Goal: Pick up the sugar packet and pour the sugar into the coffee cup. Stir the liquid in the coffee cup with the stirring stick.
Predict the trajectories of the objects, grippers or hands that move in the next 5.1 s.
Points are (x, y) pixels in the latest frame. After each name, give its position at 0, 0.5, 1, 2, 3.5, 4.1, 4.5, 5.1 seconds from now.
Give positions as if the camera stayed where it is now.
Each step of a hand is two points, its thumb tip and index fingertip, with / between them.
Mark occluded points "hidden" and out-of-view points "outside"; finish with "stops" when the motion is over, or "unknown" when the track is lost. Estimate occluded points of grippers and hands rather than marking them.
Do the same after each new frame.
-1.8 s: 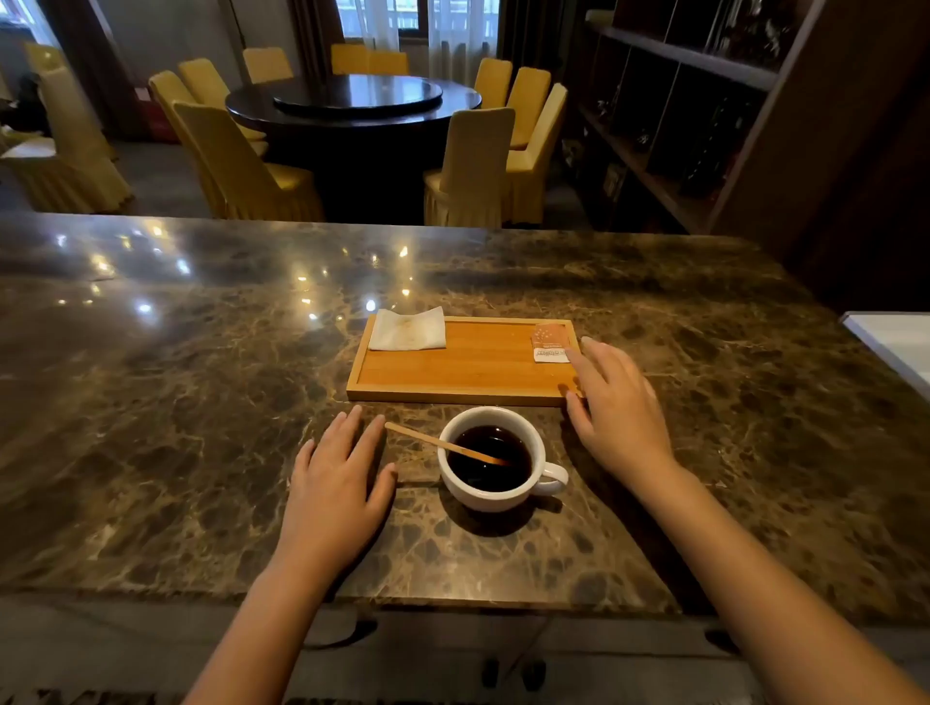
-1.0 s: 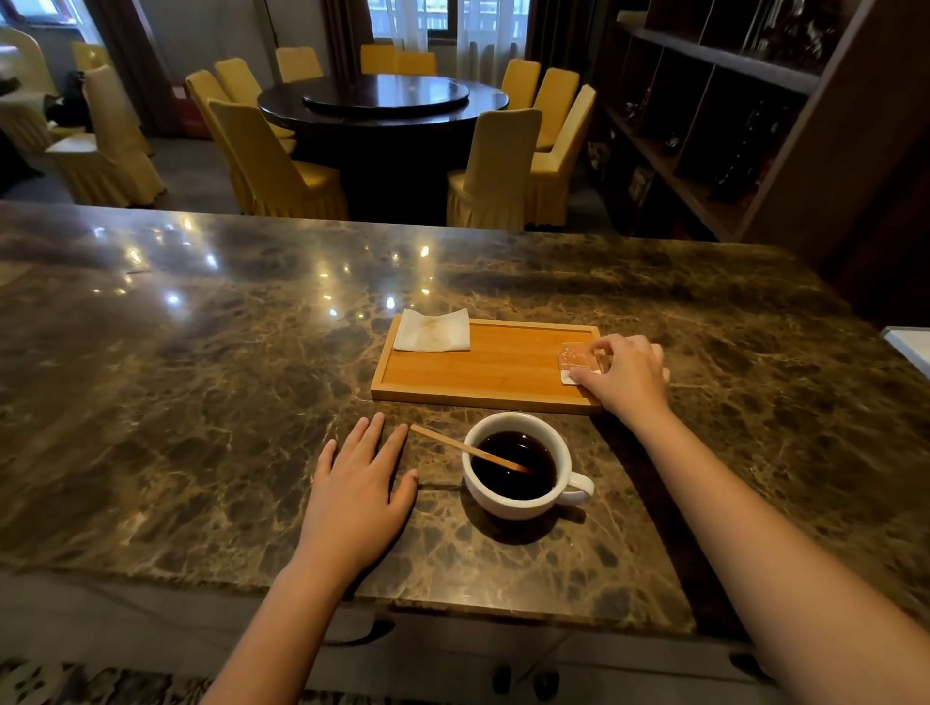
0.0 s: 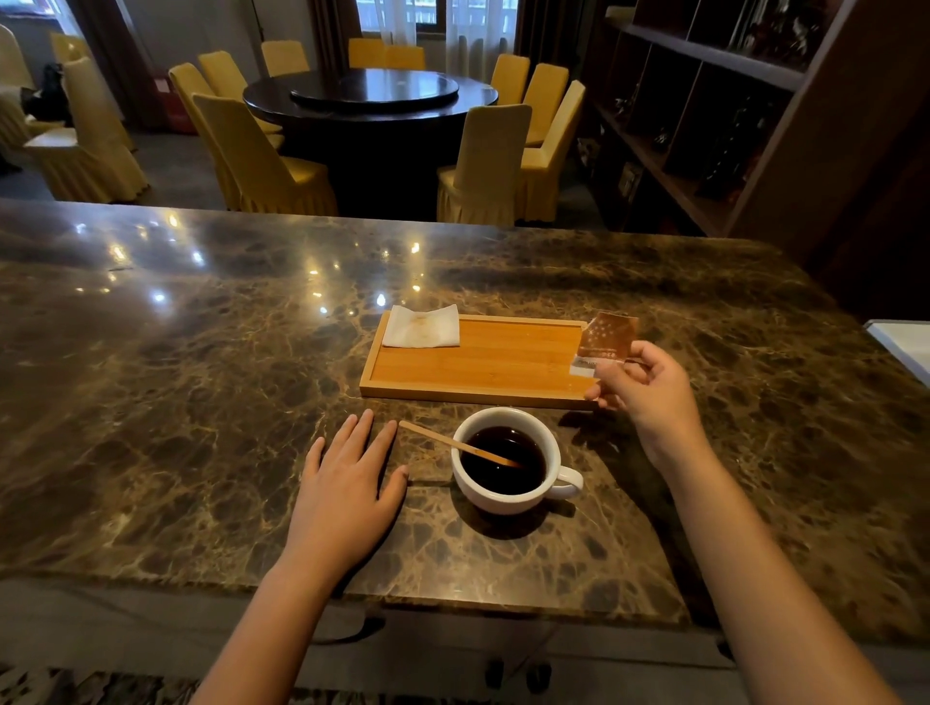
brown and white sugar packet: (604, 343) (572, 390) (542, 413) (527, 398) (600, 334) (569, 347) stops
right hand: (598, 361)/(601, 346) (582, 401)/(576, 397) (563, 420)/(556, 410) (557, 391)/(552, 387) (612, 350)/(611, 351) (587, 344)/(588, 346) (561, 352)/(551, 350) (408, 436)/(405, 405)

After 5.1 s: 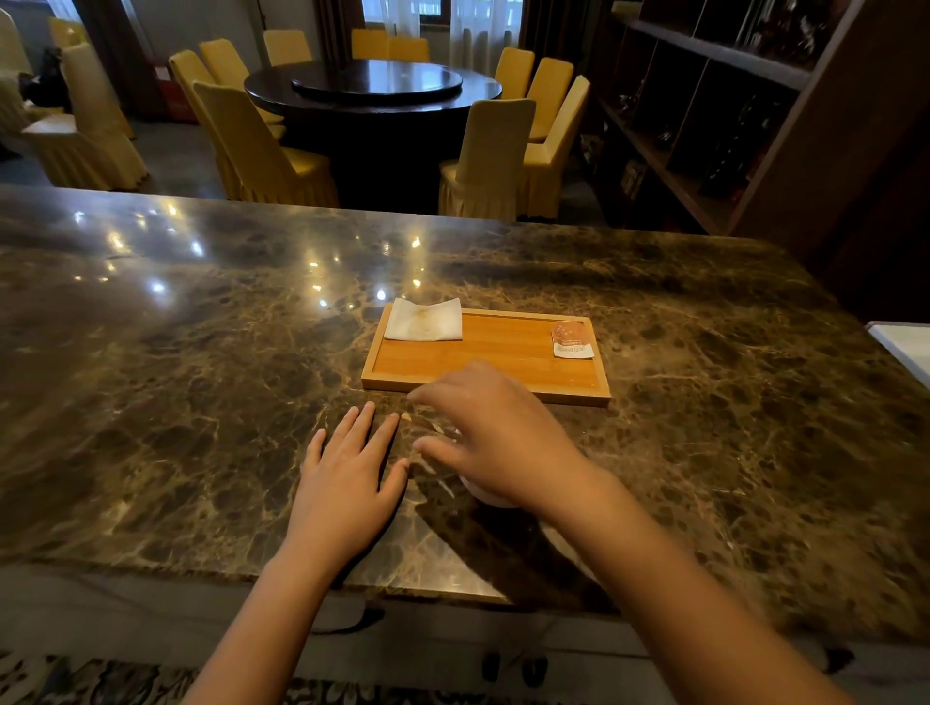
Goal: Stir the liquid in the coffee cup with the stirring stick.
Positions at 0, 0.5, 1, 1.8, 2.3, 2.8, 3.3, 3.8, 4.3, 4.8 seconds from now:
wooden stirring stick: hidden hidden (577, 437) (563, 455) (569, 435) (546, 453) (573, 451) (536, 444) (558, 463) (583, 448)
right hand: (411, 429)/(408, 398) (478, 395)/(470, 380) (588, 431)/(581, 426) (568, 444)/(562, 444) (579, 429)/(566, 426) (566, 443)/(551, 436) (584, 449)/(567, 445) (562, 444)/(542, 434) (566, 457)/(551, 450) (623, 426)/(610, 413)

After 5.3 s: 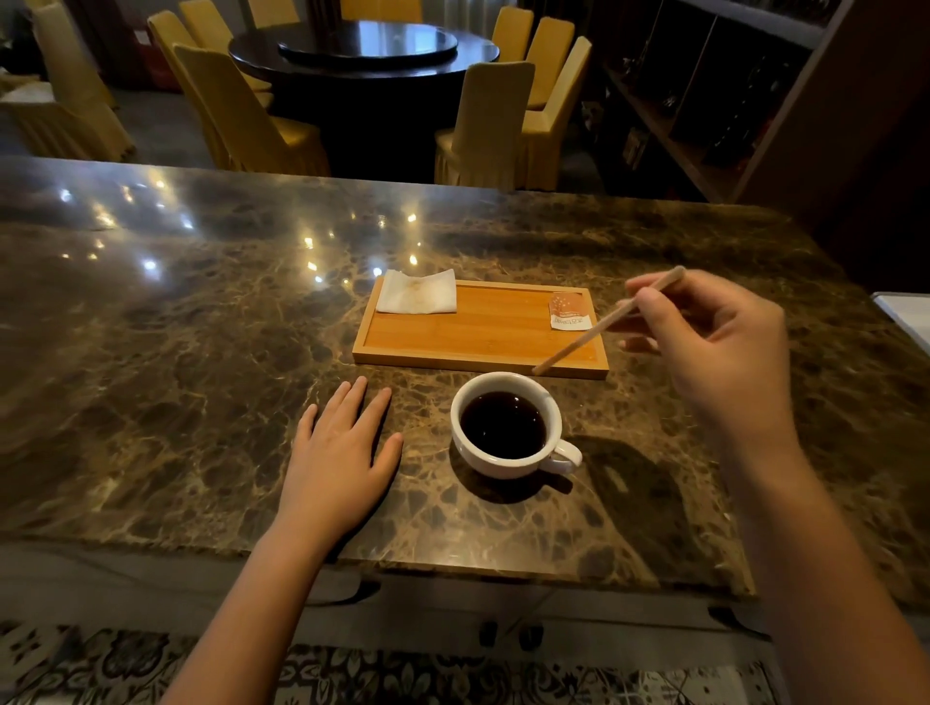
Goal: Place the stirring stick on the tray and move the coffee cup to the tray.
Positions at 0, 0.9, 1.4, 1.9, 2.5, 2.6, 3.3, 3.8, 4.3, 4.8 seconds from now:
wooden stirring stick: (609, 320) (410, 318) stops
white coffee cup: (506, 426) (506, 426) (506, 426) (506, 426) (506, 426) (505, 424) (525, 356) (508, 284) (502, 291) (504, 292)
right hand: (643, 285)/(626, 275) (428, 334)/(404, 315) (410, 355)/(410, 341) (539, 350)/(533, 325) (556, 444)/(551, 461) (557, 444)/(548, 463) (585, 348)/(570, 369) (561, 280)/(547, 299) (550, 283)/(543, 302) (551, 286)/(544, 297)

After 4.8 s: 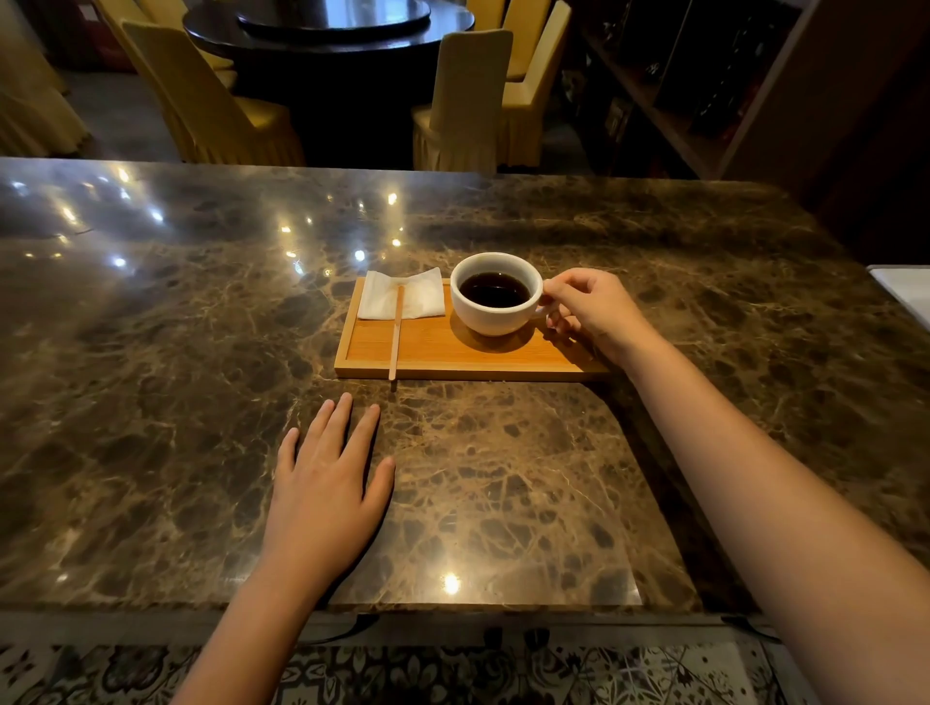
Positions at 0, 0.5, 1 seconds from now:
right hand: (545, 284)/(538, 296) (561, 276)/(566, 281) (561, 412)/(564, 388)

